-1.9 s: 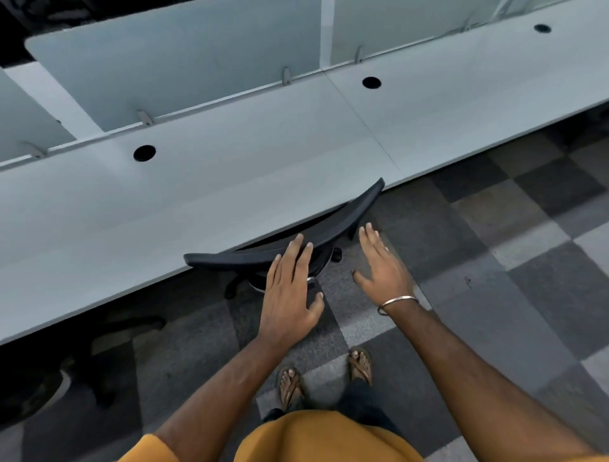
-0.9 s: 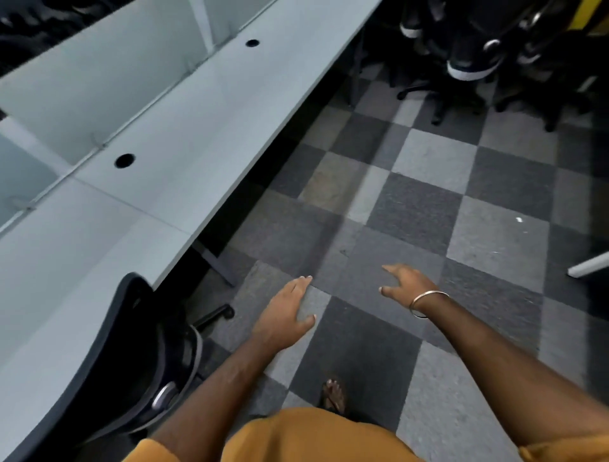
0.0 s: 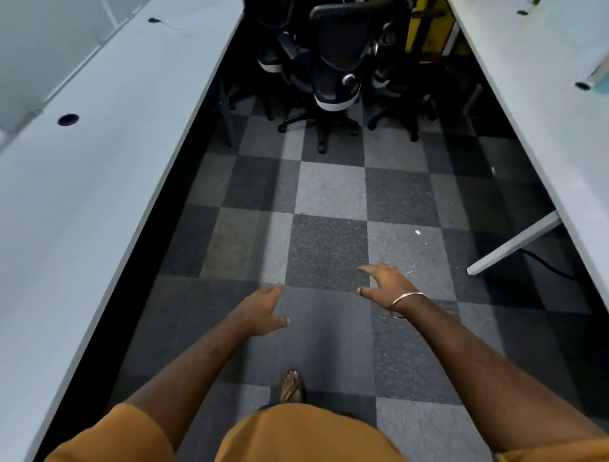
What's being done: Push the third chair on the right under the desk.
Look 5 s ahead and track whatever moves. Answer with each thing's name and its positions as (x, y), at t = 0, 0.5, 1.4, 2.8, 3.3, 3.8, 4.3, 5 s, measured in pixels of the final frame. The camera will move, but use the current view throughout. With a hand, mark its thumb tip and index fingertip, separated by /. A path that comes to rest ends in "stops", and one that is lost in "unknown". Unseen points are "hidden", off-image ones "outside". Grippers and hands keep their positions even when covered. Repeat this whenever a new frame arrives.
black mesh-back office chair: (337, 69) (337, 69) (337, 69) (329, 61) (330, 73) (335, 83) (337, 89) (323, 114)
left hand: (289, 319)/(285, 286) (315, 200)/(312, 181) (338, 92)/(333, 85) (342, 12)/outside (337, 27)/(334, 22) (344, 35)/(344, 36) (325, 39)/(325, 43) (304, 71)/(307, 73)
right hand: (359, 292)/(361, 270) (372, 192)/(373, 186) (371, 95)/(372, 95) (362, 19)/(363, 13) (361, 26)/(362, 23) (374, 33)/(370, 30) (357, 46)/(353, 41) (355, 77)/(357, 74)

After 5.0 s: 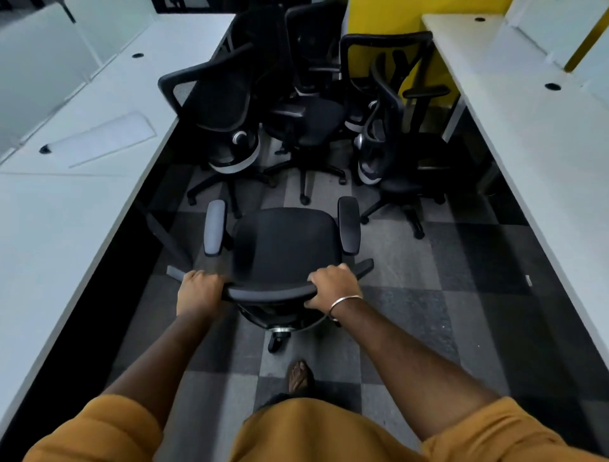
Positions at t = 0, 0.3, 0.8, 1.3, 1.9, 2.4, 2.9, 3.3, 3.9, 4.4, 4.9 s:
black mesh-back office chair: (284, 269) (278, 342) outside outside hidden hidden hidden hidden hidden hidden hidden
left hand: (214, 300)/(223, 294) (214, 383)/(221, 365) outside outside outside outside unknown
right hand: (307, 304)/(313, 288) (316, 363)/(318, 336) outside outside outside unknown

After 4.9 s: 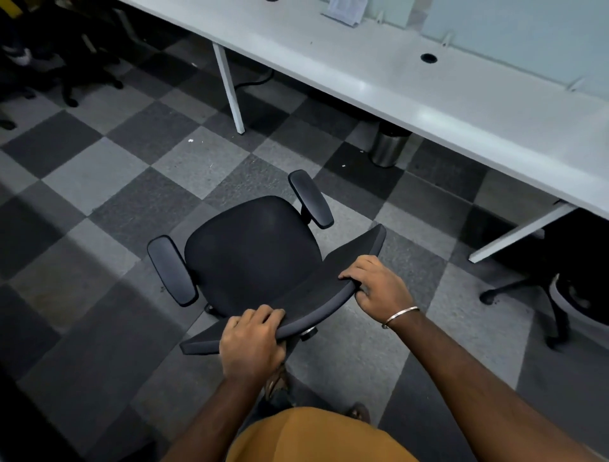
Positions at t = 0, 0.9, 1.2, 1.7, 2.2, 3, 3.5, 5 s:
black mesh-back office chair: (262, 271) (372, 304) (380, 301) (400, 283) (445, 248) (459, 224) (445, 200) (465, 211)
left hand: (276, 344)/(279, 321) (361, 378)/(361, 360) (356, 355)/(358, 337) (377, 307)/(386, 293) (461, 258)/(469, 251) (495, 195)/(498, 183) (462, 140)/(466, 135) (487, 150)/(492, 145)
right hand: (364, 293)/(342, 278) (467, 403)/(461, 374) (454, 401)/(457, 378) (478, 354)/(477, 329) (564, 293)/(550, 273) (585, 228)/(579, 215) (540, 182)/(544, 172) (573, 191)/(573, 183)

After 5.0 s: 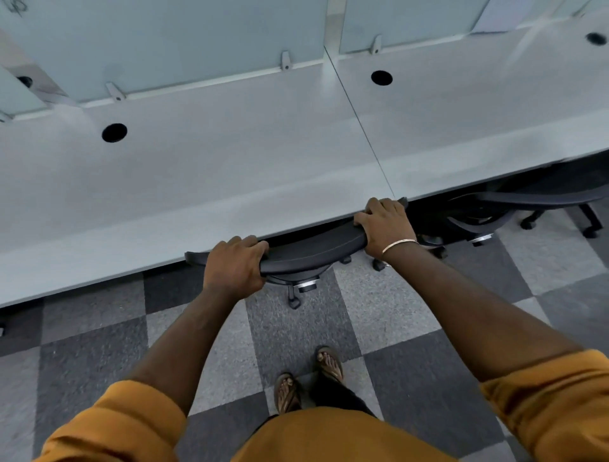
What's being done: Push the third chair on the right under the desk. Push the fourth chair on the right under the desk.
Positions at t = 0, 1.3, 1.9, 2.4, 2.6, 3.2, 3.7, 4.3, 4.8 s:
black mesh-back office chair: (303, 252) (294, 238) (294, 238) (294, 238) hidden hidden hidden hidden hidden
left hand: (259, 272)/(259, 261) (251, 377)/(219, 331) outside outside outside outside outside outside outside
right hand: (370, 243)/(362, 228) (308, 339)/(286, 298) outside/(85, 424) outside outside outside outside outside outside

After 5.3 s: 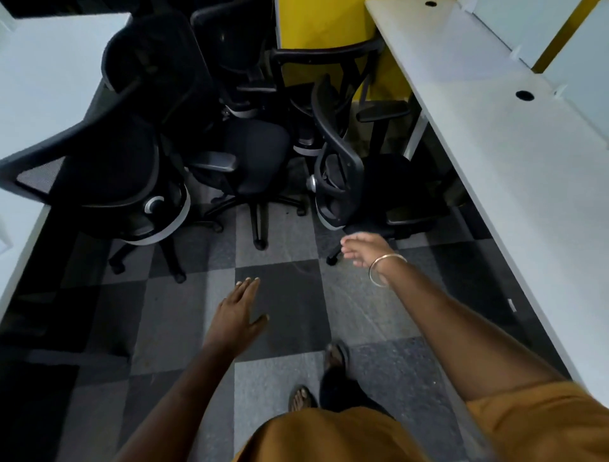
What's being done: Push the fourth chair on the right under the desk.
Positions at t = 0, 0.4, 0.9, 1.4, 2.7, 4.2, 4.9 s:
black mesh-back office chair: (362, 186) (362, 186) (359, 190) (347, 229) (315, 321) outside outside
left hand: (266, 315)/(253, 276) (261, 245)/(251, 217) (274, 219)/(266, 194) (283, 254)/(281, 220) (323, 459)/(320, 417) outside unknown
right hand: (342, 243)/(341, 246) (361, 87)/(360, 87) (345, 168)/(344, 158) (376, 250)/(371, 237) (419, 443)/(412, 412) outside unknown

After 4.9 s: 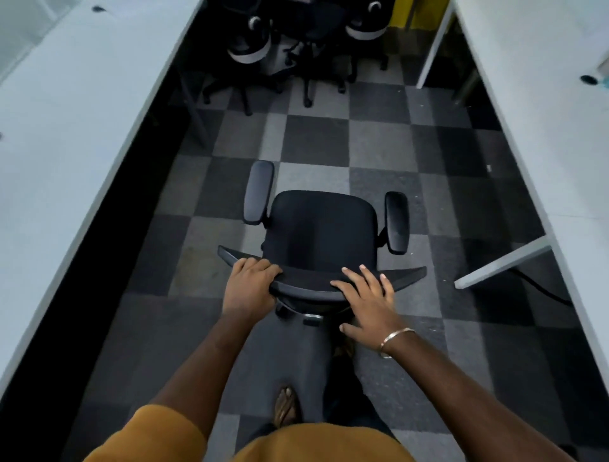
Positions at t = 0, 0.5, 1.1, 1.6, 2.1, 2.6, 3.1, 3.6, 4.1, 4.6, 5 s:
black mesh-back office chair: (319, 255) (278, 344) outside outside outside (27, 435) (15, 361) (1, 374) (19, 392) outside outside
left hand: (269, 297)/(276, 277) (215, 443)/(218, 407) outside outside outside outside (35, 409)/(21, 394) outside outside/(27, 441) outside outside
right hand: (341, 325)/(333, 280) (316, 456)/(284, 402) outside outside outside (60, 416)/(75, 403) (1, 322)/(41, 317) (39, 349)/(3, 347) (70, 349)/(29, 360) (44, 373)/(11, 385) (25, 398)/outside

